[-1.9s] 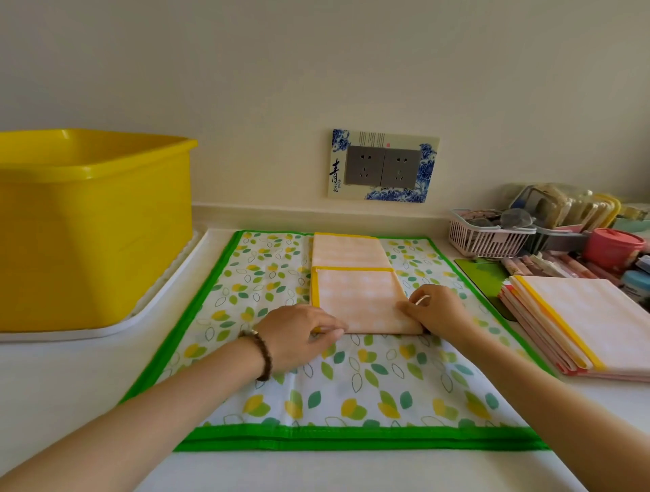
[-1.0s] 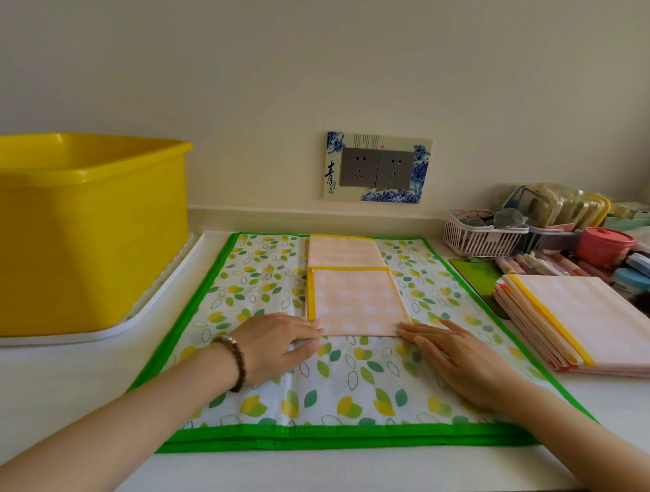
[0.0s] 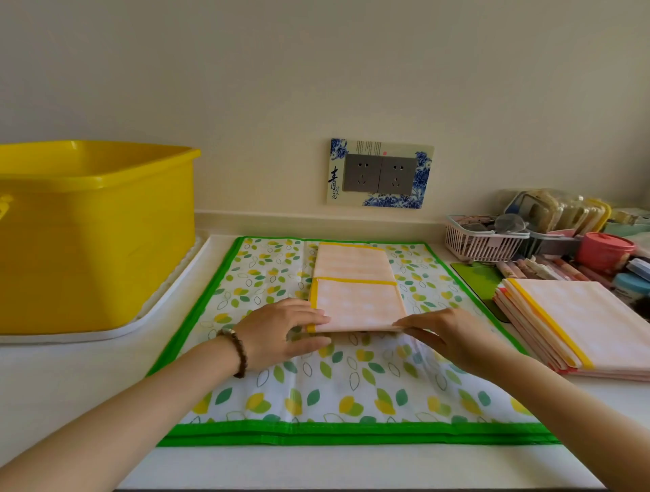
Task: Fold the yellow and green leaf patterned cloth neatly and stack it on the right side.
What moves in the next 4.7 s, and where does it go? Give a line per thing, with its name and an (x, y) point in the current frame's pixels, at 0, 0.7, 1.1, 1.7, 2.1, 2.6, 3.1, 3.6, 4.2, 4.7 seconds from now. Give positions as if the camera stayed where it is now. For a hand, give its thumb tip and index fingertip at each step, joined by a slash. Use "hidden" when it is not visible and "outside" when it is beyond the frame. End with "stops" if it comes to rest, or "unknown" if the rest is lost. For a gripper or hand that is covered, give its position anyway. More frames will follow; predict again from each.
pink checked cloth with yellow trim: (355, 290) (362, 343) (355, 323) (359, 279) (355, 291) (347, 291) (347, 293) (353, 296) stops
left hand: (330, 339)/(334, 316) (301, 391)/(343, 338) (315, 412)/(328, 319) (321, 313)/(323, 311) (321, 304)/(306, 290) (330, 297)/(335, 278) (330, 305)/(330, 287) (331, 286)/(331, 269) (332, 286)/(332, 267) (329, 278)/(319, 277)
right hand: (401, 329)/(390, 321) (419, 375)/(387, 346) (403, 351)/(391, 334) (405, 296)/(402, 318) (396, 295)/(398, 305) (358, 281)/(356, 267) (356, 301)/(371, 280) (362, 296)/(377, 278) (361, 285)/(377, 267) (386, 282)/(395, 290)

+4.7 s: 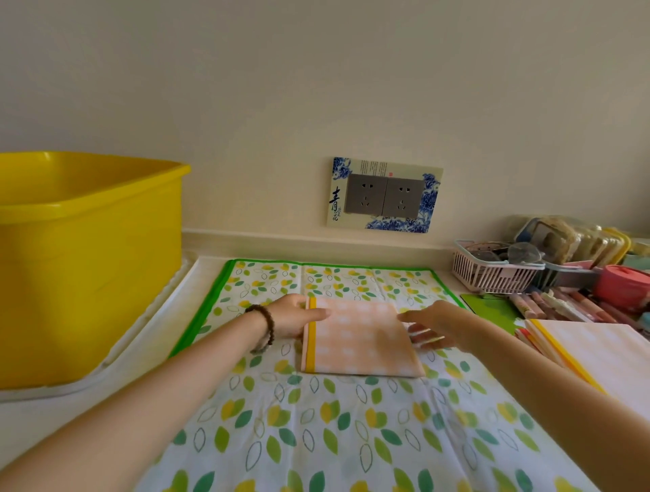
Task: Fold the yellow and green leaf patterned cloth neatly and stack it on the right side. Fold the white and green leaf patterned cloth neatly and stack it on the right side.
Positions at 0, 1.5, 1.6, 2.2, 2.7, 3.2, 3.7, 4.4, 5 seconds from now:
pink checked cloth with yellow trim: (359, 337) (618, 367) (618, 369) (612, 358) stops
leaf patterned cloth with green trim: (347, 394) (347, 394) (347, 394) (347, 394) (347, 394) (347, 394) (349, 366) (364, 332) (351, 331)
left hand: (330, 314)/(319, 312) (589, 362)/(577, 362) (587, 360)/(574, 362) (520, 338)/(509, 340) (369, 402)/(360, 364) outside/(332, 427) outside (315, 300)/(300, 307) (337, 342)/(329, 312)
right hand: (395, 320)/(404, 327) outside outside outside/(646, 295) (419, 366)/(409, 329) outside/(324, 445) outside/(344, 473) (418, 309)/(419, 306) (384, 315)/(386, 313)

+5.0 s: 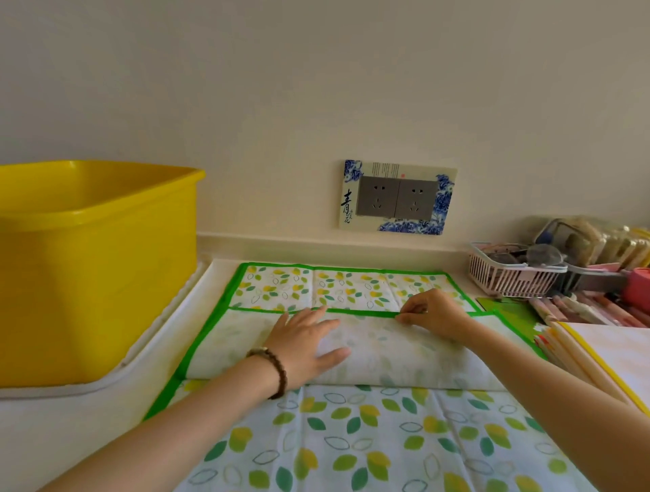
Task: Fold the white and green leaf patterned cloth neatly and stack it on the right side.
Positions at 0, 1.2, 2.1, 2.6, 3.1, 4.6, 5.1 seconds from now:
leaf patterned cloth with green trim: (364, 335) (363, 336) (355, 332) (347, 334) (350, 331) (378, 345) (370, 349)
left hand: (348, 346)/(340, 315) (336, 353)/(329, 325) (355, 376)/(330, 327) (280, 376)/(287, 333) (316, 384)/(327, 352) (357, 356)/(366, 322) (355, 368)/(353, 336)
right hand: (396, 319)/(398, 317) (395, 338)/(393, 315) (366, 352)/(364, 325) (369, 355)/(366, 327) (369, 356)/(366, 329) (435, 335)/(439, 333) (413, 328)/(415, 328)

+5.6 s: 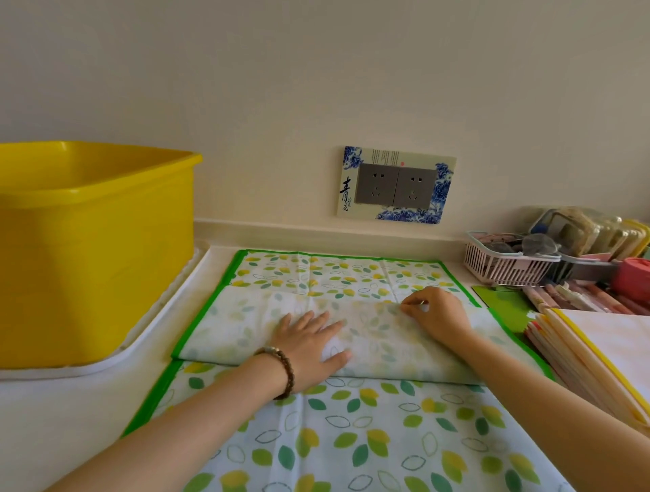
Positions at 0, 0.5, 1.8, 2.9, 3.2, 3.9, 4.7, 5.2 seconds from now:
leaf patterned cloth with green trim: (361, 335) (353, 331) (356, 333) (365, 336) (365, 335) (366, 369) (380, 380) (377, 388)
left hand: (348, 349)/(345, 316) (348, 350)/(341, 316) (358, 362)/(342, 319) (342, 319)/(324, 292) (359, 318)/(351, 296) (326, 344)/(315, 343) (340, 389)/(342, 352) outside/(345, 384)
right hand: (403, 305)/(403, 304) (358, 320)/(352, 306) (361, 348)/(361, 319) (424, 393)/(411, 361) (459, 402)/(433, 389) (409, 332)/(411, 301) (445, 353)/(422, 323) (454, 422)/(415, 394)

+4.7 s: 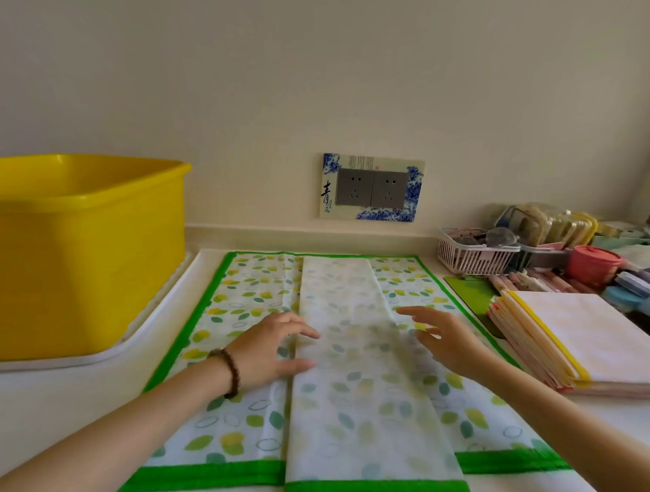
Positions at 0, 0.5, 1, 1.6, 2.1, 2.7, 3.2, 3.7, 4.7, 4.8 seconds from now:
leaf patterned cloth with green trim: (355, 355) (353, 361) (345, 351) (346, 314) (344, 312) (342, 312) (343, 313) (342, 309) (356, 369) (357, 370)
left hand: (321, 363)/(323, 334) (302, 459)/(325, 360) (279, 454)/(317, 357) (310, 340)/(296, 316) (334, 369)/(344, 347) (333, 378)/(344, 350) (306, 375)/(323, 350) (318, 359)/(321, 323) (297, 412)/(342, 376) (303, 410)/(337, 363)
right hand: (414, 332)/(394, 307) (419, 386)/(387, 367) (404, 375)/(389, 364) (387, 324)/(395, 332) (388, 321)/(396, 310) (355, 375)/(340, 345) (402, 369)/(385, 341) (391, 339)/(371, 323) (416, 382)/(372, 366) (411, 386)/(371, 366)

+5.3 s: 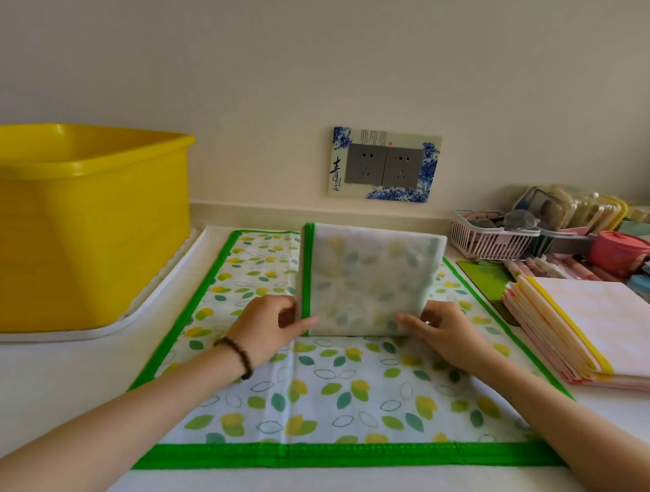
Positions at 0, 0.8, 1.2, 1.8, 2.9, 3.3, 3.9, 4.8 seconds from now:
leaf patterned cloth with green trim: (368, 282) (354, 298) (349, 301) (348, 302) (347, 300) (351, 301) (381, 285) (629, 305)
left hand: (319, 318)/(310, 322) (319, 287)/(317, 267) (320, 286)/(317, 268) (321, 302)/(319, 279) (329, 309)/(313, 284) (323, 262)/(307, 274) (353, 264)/(330, 262) (564, 294)/(561, 295)
right hand: (396, 314)/(393, 318) (381, 305)/(396, 278) (330, 281)/(324, 261) (364, 284)/(371, 267) (378, 306)/(392, 284) (393, 288)/(392, 288) (409, 274)/(407, 257) outside/(646, 283)

